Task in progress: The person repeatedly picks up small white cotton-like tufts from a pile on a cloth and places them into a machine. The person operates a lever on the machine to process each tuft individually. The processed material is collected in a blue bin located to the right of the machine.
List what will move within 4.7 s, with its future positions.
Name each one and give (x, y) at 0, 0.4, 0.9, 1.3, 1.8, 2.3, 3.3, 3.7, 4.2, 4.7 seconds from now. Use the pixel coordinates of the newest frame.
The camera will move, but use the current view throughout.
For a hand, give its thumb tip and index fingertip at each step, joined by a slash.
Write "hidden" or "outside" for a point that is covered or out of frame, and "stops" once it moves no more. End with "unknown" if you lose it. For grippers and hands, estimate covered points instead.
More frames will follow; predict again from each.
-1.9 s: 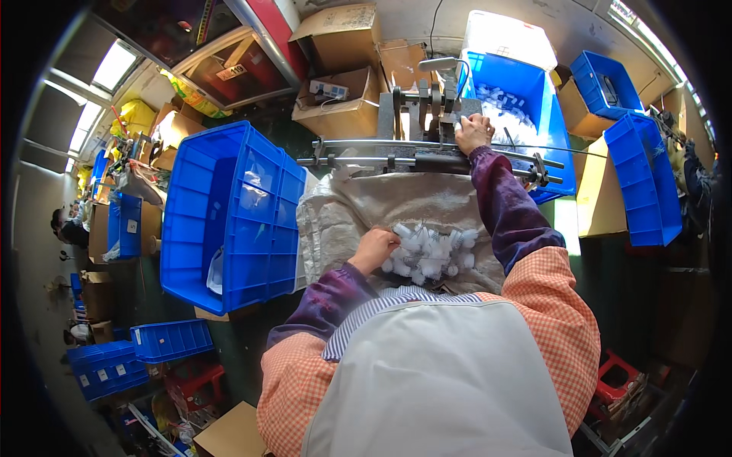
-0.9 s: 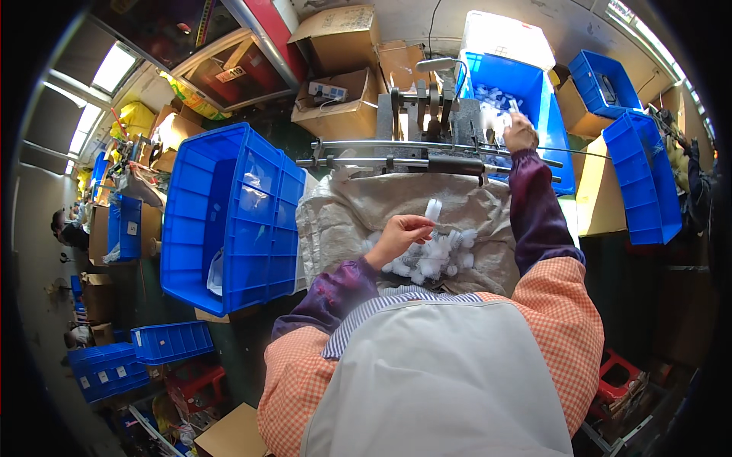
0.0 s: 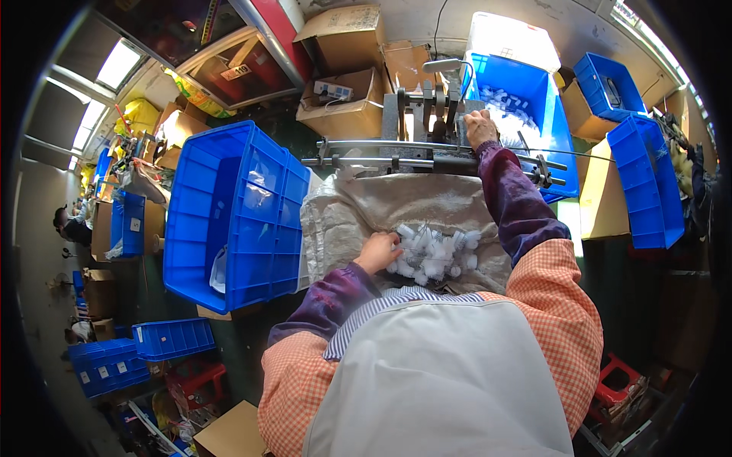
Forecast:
small white bristle brush: hidden hidden hidden (406, 230) (404, 230) (434, 209) (461, 120) (461, 121) (455, 120) (517, 106)
small white bristle brush: hidden hidden hidden hidden hidden hidden hidden hidden (377, 232) (397, 216)
left hand: (400, 254)/(397, 242) (402, 254)/(400, 244) (400, 252)/(402, 241) (399, 241)/(403, 236) (396, 228)/(404, 217) (425, 212)/(430, 199) (399, 254)/(397, 250) (384, 252)/(387, 244) (374, 228)/(378, 222) (391, 212)/(393, 207)
right hand: (470, 125)/(466, 122) (465, 122)/(463, 119) (474, 129)/(479, 125) (449, 128)/(453, 122) (478, 129)/(479, 118) (456, 178)/(445, 164) (463, 122)/(466, 117) (469, 131)/(474, 126) (458, 131)/(460, 123) (513, 118)/(516, 110)

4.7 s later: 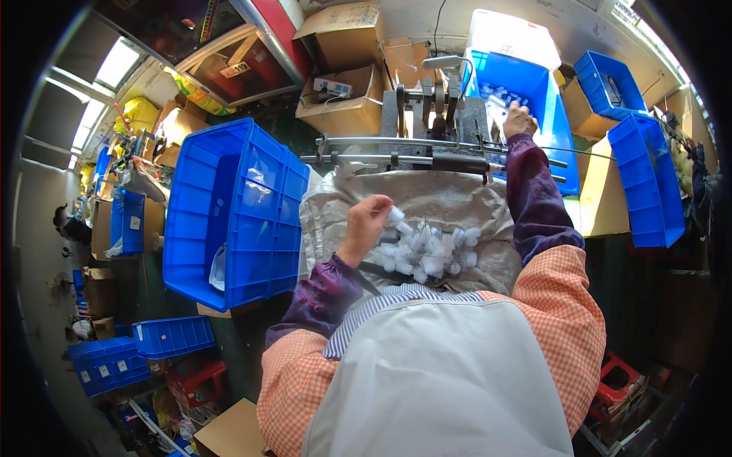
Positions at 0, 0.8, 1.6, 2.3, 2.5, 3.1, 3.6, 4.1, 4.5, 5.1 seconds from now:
small white bristle brush: (395, 214) (459, 118) (460, 116) (458, 116) (487, 108) hidden hidden hidden hidden hidden
small white bristle brush: hidden hidden hidden (382, 217) (400, 216) (446, 151) (459, 118) (461, 118) (456, 118) (464, 118)
left hand: (389, 209)/(390, 204) (394, 261)/(388, 251) (375, 244)/(377, 241) (379, 218)/(379, 210) (396, 218)/(398, 210) (417, 213)/(408, 202) (398, 260)/(395, 254) (395, 254)/(392, 252) (391, 248)/(387, 247) (378, 218)/(375, 216)
right hand: (511, 115)/(514, 107) (467, 122)/(464, 116) (469, 126)/(474, 121) (470, 128)/(471, 120) (484, 122)/(483, 118) (451, 154)/(447, 149) (465, 121)/(464, 117) (468, 119)/(471, 115) (456, 127)/(461, 121) (477, 126)/(478, 120)

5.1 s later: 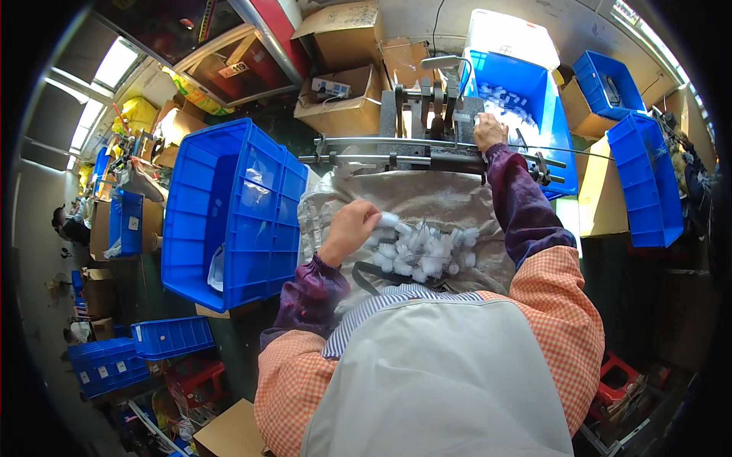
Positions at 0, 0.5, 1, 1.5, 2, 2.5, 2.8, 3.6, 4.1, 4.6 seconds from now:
small white bristle brush: (388, 219) (430, 194) (459, 119) (459, 118) (455, 118) (458, 117) (510, 104) hidden hidden hidden
small white bristle brush: hidden hidden hidden hidden (397, 232) (419, 225) (435, 213) (458, 117) (460, 117) (444, 118)
left hand: (377, 218)/(375, 216) (420, 193)/(416, 192) (391, 264)/(390, 258) (390, 263)/(390, 261) (384, 235)/(382, 232) (407, 233)/(407, 230) (423, 227)/(428, 222) (400, 261)/(397, 254) (405, 257)/(402, 249) (401, 244)/(402, 240)
right hand: (477, 126)/(478, 120) (451, 172)/(442, 160) (466, 120)/(465, 115) (462, 118)/(464, 114) (453, 124)/(458, 121) (469, 126)/(472, 120) (506, 115)/(508, 111) (466, 121)/(464, 116) (465, 122)/(468, 117) (445, 123)/(449, 119)

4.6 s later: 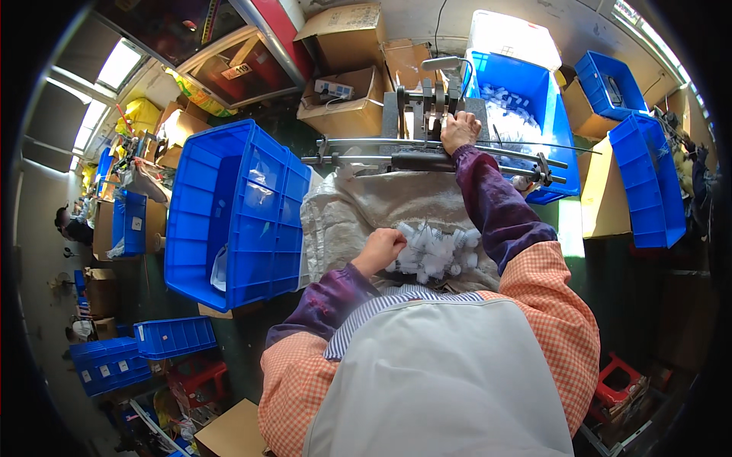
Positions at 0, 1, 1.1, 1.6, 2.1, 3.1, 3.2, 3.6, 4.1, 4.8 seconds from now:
small white bristle brush: (409, 238) (441, 198) (446, 171) (460, 119) (463, 119) (490, 110) (503, 108) hidden hidden hidden
small white bristle brush: hidden hidden hidden hidden (430, 262) (450, 223) (455, 217) (457, 178) (462, 121) (465, 119)
left hand: (403, 245)/(404, 241) (424, 203)/(426, 198) (424, 205)/(423, 198) (411, 266)/(409, 260) (411, 255)/(410, 251) (421, 234)/(428, 239) (427, 230)/(435, 236) (443, 206)/(456, 206) (435, 255)/(438, 244) (420, 237)/(420, 233)
right hand: (447, 125)/(451, 120) (453, 180)/(445, 172) (452, 172)/(445, 165) (466, 121)/(465, 119) (473, 124)/(478, 120) (487, 123)/(488, 117) (503, 119)/(504, 112) (462, 179)/(448, 171) (467, 122)/(467, 119) (473, 124)/(476, 119)

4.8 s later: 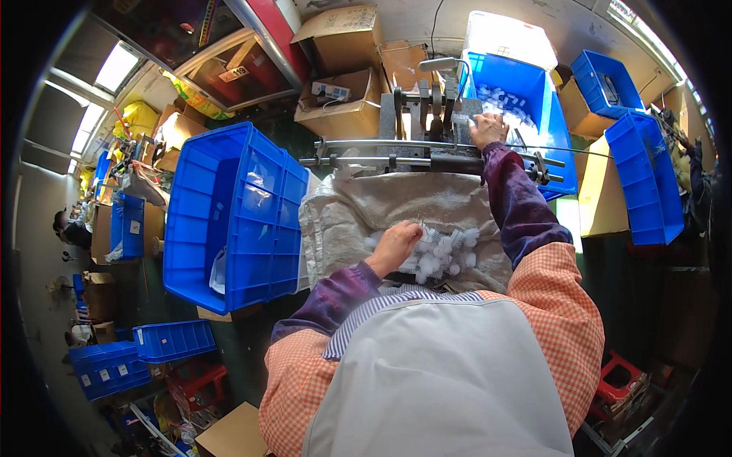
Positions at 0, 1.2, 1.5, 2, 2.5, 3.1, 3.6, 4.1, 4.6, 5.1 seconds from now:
small white bristle brush: (462, 119) (513, 100) hidden hidden hidden hidden hidden hidden hidden hidden
small white bristle brush: (424, 232) (437, 207) (446, 182) (460, 119) (459, 118) (460, 119) (444, 119) (487, 110) hidden hidden
small white bristle brush: hidden hidden hidden hidden hidden hidden (415, 220) (424, 212) (439, 174) (459, 120)
left hand: (419, 237)/(419, 234) (429, 204)/(431, 198) (433, 197)/(431, 183) (410, 246)/(409, 233) (402, 236)/(407, 224) (400, 231)/(405, 221) (406, 220)/(410, 213) (414, 214)/(416, 205) (430, 197)/(428, 189) (417, 254)/(409, 245)
right hand: (470, 124)/(473, 119) (507, 122)/(513, 112) (455, 176)/(444, 170) (465, 122)/(466, 117) (463, 120)/(465, 116) (471, 124)/(475, 119) (445, 127)/(448, 122) (483, 122)/(484, 116) (449, 170)/(442, 166) (463, 122)/(463, 118)

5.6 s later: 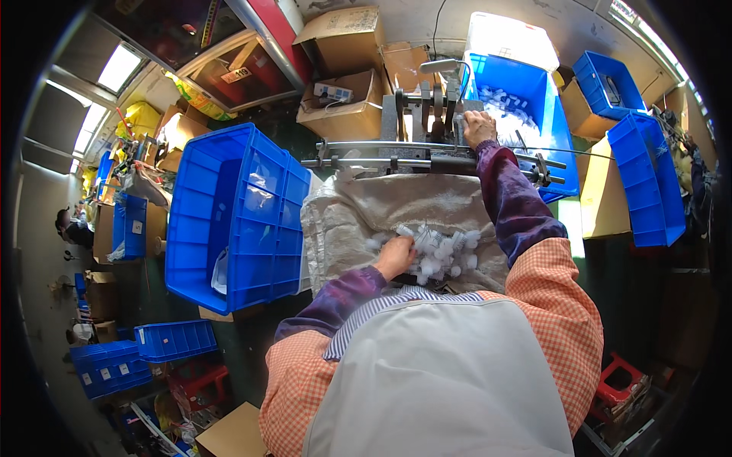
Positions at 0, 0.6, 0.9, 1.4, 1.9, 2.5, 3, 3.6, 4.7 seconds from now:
small white bristle brush: hidden hidden hidden hidden hidden (404, 224) (411, 211) (441, 173) (459, 120)
left hand: (415, 251)/(412, 244) (414, 234)/(414, 231) (412, 234)/(412, 231) (412, 235)/(413, 232) (412, 236)/(413, 232) (404, 223)/(408, 214) (409, 214)/(408, 204) (432, 204)/(424, 189) (414, 242)/(414, 230)
right hand: (463, 121)/(465, 117) (462, 122)/(464, 119) (463, 122)/(465, 118) (462, 122)/(465, 119) (466, 123)/(469, 119) (449, 128)/(452, 123) (476, 126)/(478, 121) (452, 173)/(442, 163) (463, 122)/(464, 118)

